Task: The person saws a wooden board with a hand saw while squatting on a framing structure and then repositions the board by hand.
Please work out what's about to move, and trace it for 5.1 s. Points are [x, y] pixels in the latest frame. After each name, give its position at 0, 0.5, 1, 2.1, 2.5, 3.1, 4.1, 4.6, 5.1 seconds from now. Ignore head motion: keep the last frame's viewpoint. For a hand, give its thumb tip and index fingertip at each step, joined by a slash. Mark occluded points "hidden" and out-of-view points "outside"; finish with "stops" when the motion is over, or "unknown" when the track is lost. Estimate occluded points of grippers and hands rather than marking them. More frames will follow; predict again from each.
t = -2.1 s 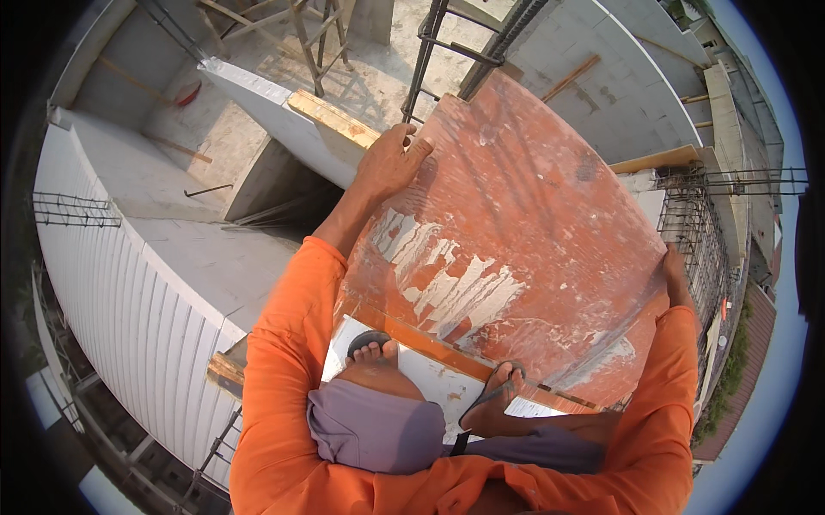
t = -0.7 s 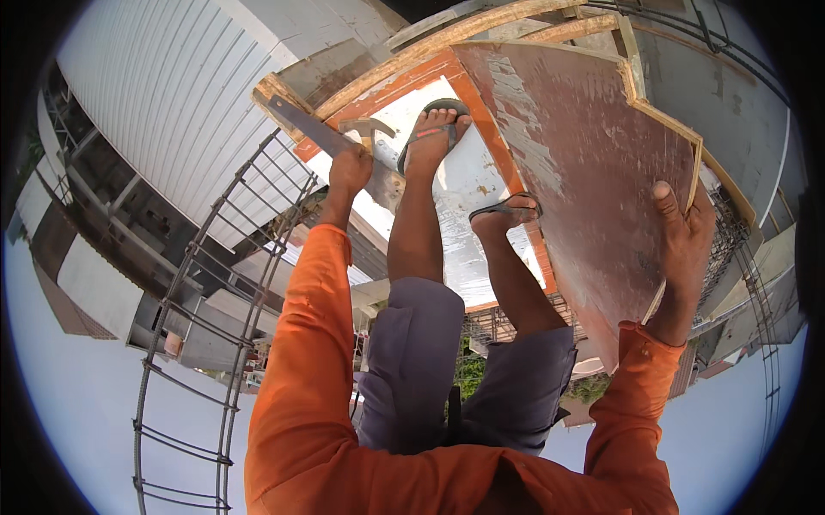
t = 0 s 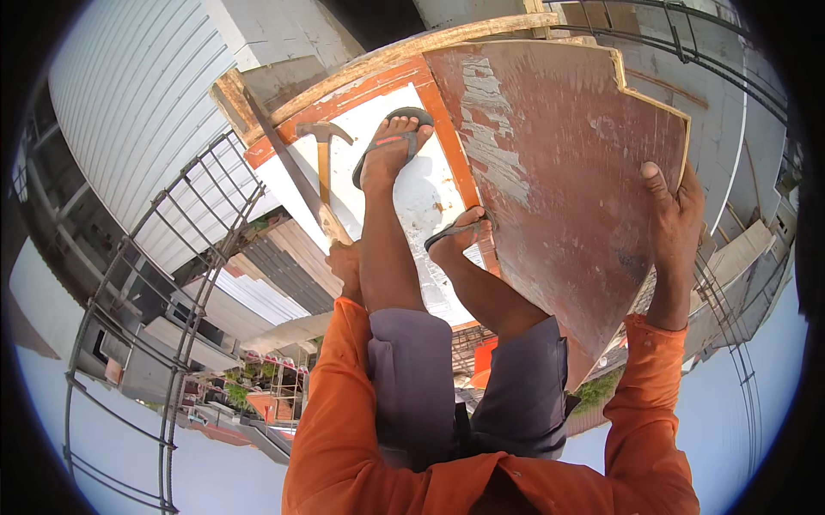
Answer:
reddish-brown plywood board: [567, 187] [706, 223] [750, 245] [735, 219] [711, 232] [724, 210] [720, 211] [718, 197] [717, 188]
hand saw with wooden handle: [307, 193] [393, 355] hidden hidden hidden hidden hidden hidden hidden
left hand: [427, 131]/[415, 118] outside unknown
right hand: [648, 158]/[650, 150] [749, 200]/[748, 175] [770, 181]/[765, 176] [753, 148]/[749, 151] [738, 159]/[734, 158] [752, 139]/[749, 140] [747, 129]/[746, 132] stops

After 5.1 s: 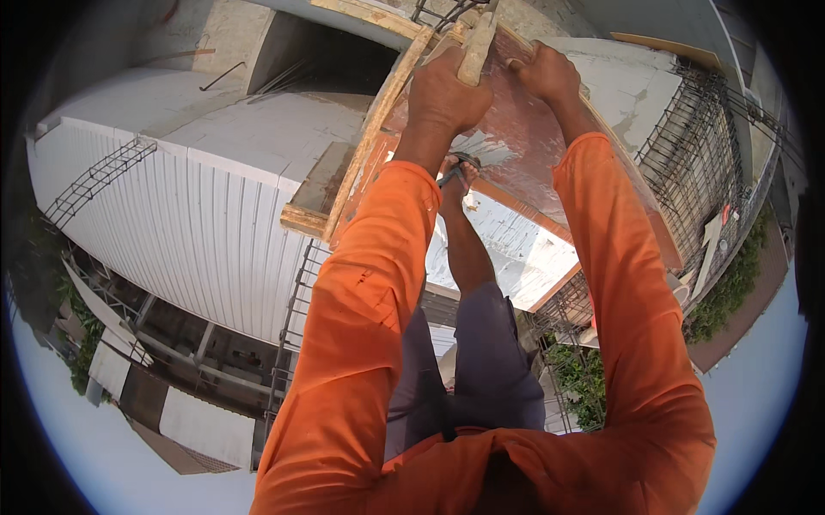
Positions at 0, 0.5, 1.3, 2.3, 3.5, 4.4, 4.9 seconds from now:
reddish-brown plywood board: [528, 142] [520, 149] [538, 139] [530, 124] [514, 156] [515, 144] [515, 144]
hand saw with wooden handle: [485, 28] [472, 50] [447, 154] [441, 135] [454, 100] [458, 69] [458, 67]
left hand: [481, 86]/[465, 81] [457, 111]/[449, 106] [418, 238]/[421, 228] [417, 209]/[417, 203] [440, 164]/[432, 161] [444, 124]/[437, 122] [444, 117]/[435, 114]
right hand: [516, 73]/[538, 62] [509, 75]/[531, 67] [536, 72]/[557, 64] [527, 71]/[550, 59] [511, 80]/[531, 68] stops

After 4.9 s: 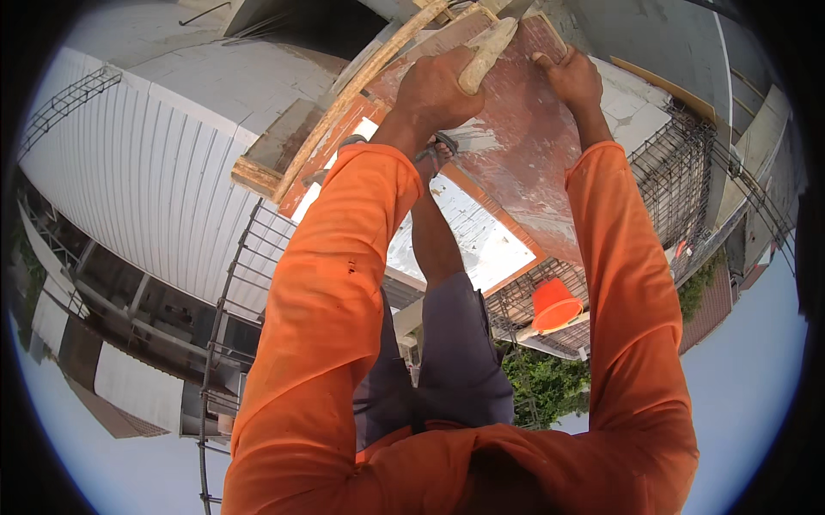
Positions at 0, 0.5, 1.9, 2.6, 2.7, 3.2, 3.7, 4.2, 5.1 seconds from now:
reddish-brown plywood board: [526, 135] [521, 150] [501, 143] [479, 156] [476, 157] [484, 169] [487, 197] [495, 191] [504, 186]
hand saw with wooden handle: [503, 32] [504, 42] [373, 80] [382, 77] [380, 78] [382, 100] [387, 141] [387, 152] [392, 147]
left hand: [467, 86]/[456, 79] [462, 113]/[455, 102] [372, 161]/[374, 155] [389, 167]/[388, 155] [388, 168]/[388, 157] [408, 171]/[408, 165] [427, 199]/[423, 192] [426, 197]/[423, 194] [435, 190]/[431, 187]
right hand: [538, 64]/[561, 61] [538, 67]/[561, 62] [524, 78]/[552, 76] [454, 53]/[473, 38] [454, 56]/[474, 40] [442, 59]/[473, 43] [442, 93]/[462, 69] [441, 97]/[464, 75] [446, 98]/[470, 77]

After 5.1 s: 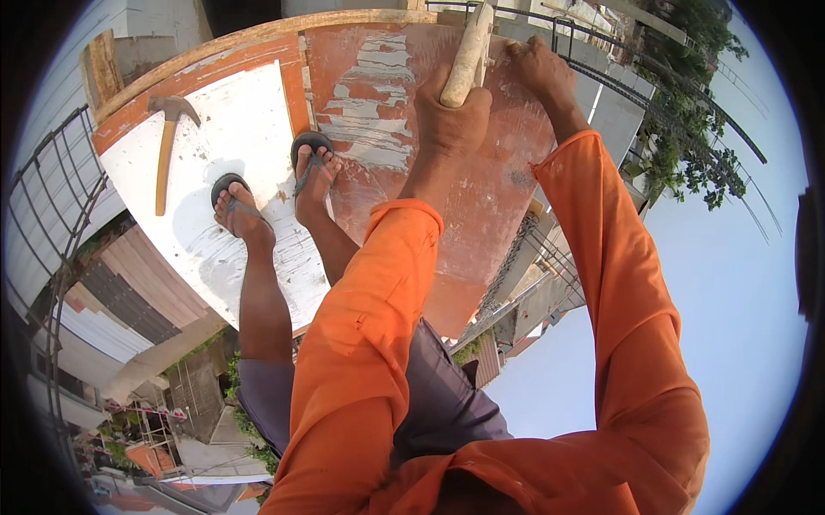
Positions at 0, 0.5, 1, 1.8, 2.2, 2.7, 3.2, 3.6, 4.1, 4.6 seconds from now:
reddish-brown plywood board: [480, 170] [474, 167] [473, 172] [460, 166] [472, 149] [480, 154] [490, 145] [488, 146] [488, 155] [490, 125]
hand saw with wooden handle: [480, 26] [482, 26] [485, 35] [464, 32] [474, 120] [501, 86] [501, 54] [493, 117] [485, 117] [494, 88]
left hand: [474, 116]/[467, 110] [476, 95]/[466, 95] [466, 116]/[460, 113] [453, 116]/[453, 111] [453, 203]/[454, 196] [476, 159]/[477, 153] [477, 138]/[473, 136] [473, 200]/[473, 198] [466, 202]/[463, 202] [461, 193]/[462, 192]
right hand: [514, 44]/[534, 49] [510, 41]/[531, 43] [518, 44]/[537, 48] [515, 41]/[536, 46] [531, 39]/[549, 50] [524, 38]/[541, 43] [523, 39]/[541, 47] [535, 37]/[555, 47] [540, 47]/[557, 54] [540, 25]/[561, 35]

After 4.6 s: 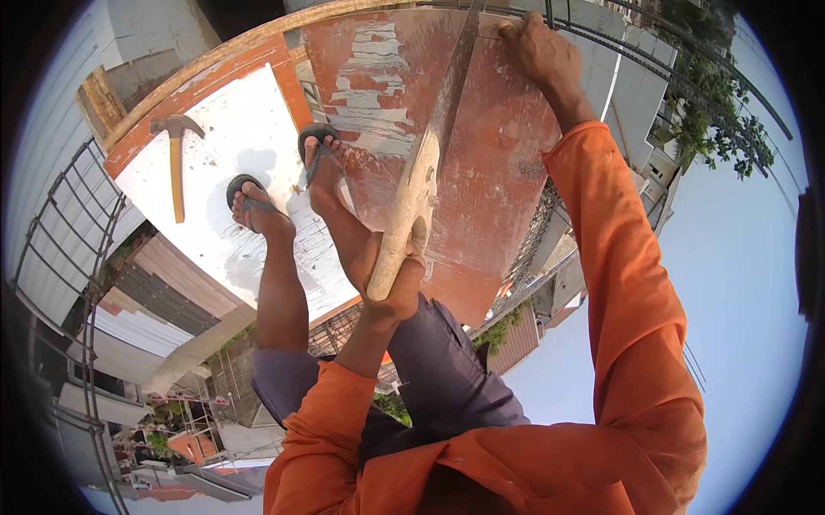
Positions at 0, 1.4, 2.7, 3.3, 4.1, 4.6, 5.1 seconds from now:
reddish-brown plywood board: [454, 154] [446, 179] [458, 218] [428, 227] [393, 242] [395, 273] [388, 242]
hand saw with wooden handle: [434, 131] [390, 156] [341, 106] [383, 133] [313, 100] [278, 111] [206, 176]
small plywood offcut: hidden hidden hidden hidden [412, 80] [419, 100] [432, 60]
left hand: [408, 253]/[409, 253] [338, 299]/[343, 279] [298, 305]/[301, 298] [335, 287]/[334, 274] [161, 319]/[168, 315] [108, 339]/[115, 336] [90, 400]/[95, 388]
right hand: [494, 30]/[523, 35] [489, 42]/[517, 44] [499, 72]/[512, 70] [501, 83]/[503, 85] [445, 100]/[462, 78] [442, 111]/[465, 106] [461, 64]/[480, 69]

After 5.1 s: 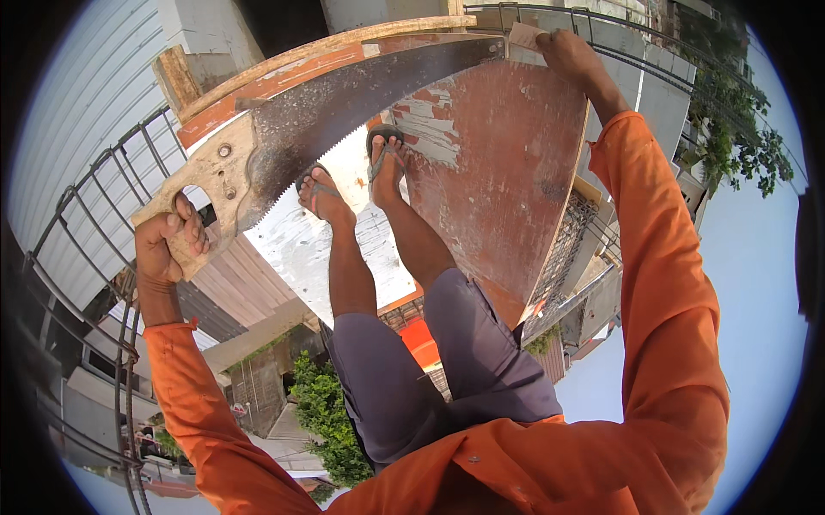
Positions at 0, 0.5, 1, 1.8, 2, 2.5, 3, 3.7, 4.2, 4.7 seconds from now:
reddish-brown plywood board: [490, 154] [523, 149] [569, 157] [552, 147] [540, 134] [530, 116] [584, 111] [598, 233] [565, 260] [566, 240]
hand saw with wooden handle: [303, 122] [240, 193] [230, 210] [262, 169] [266, 156] [267, 134] [251, 111] stops
left hand: [178, 221]/[188, 215] [222, 327]/[222, 312] [353, 345]/[329, 333] [351, 250]/[346, 246] [329, 231]/[326, 224] [334, 200]/[326, 194] [532, 69]/[503, 26] [620, 97]/[604, 118] [614, 137]/[599, 141] [612, 118]/[595, 108]
right hand: [544, 39]/[553, 45] [621, 55]/[591, 57] [614, 135]/[602, 124] [600, 167]/[597, 162] [589, 155]/[589, 152] [579, 148]/[581, 148] [606, 169]/[609, 161] [616, 272]/[623, 262] [533, 339]/[532, 335] [548, 294]/[553, 287]

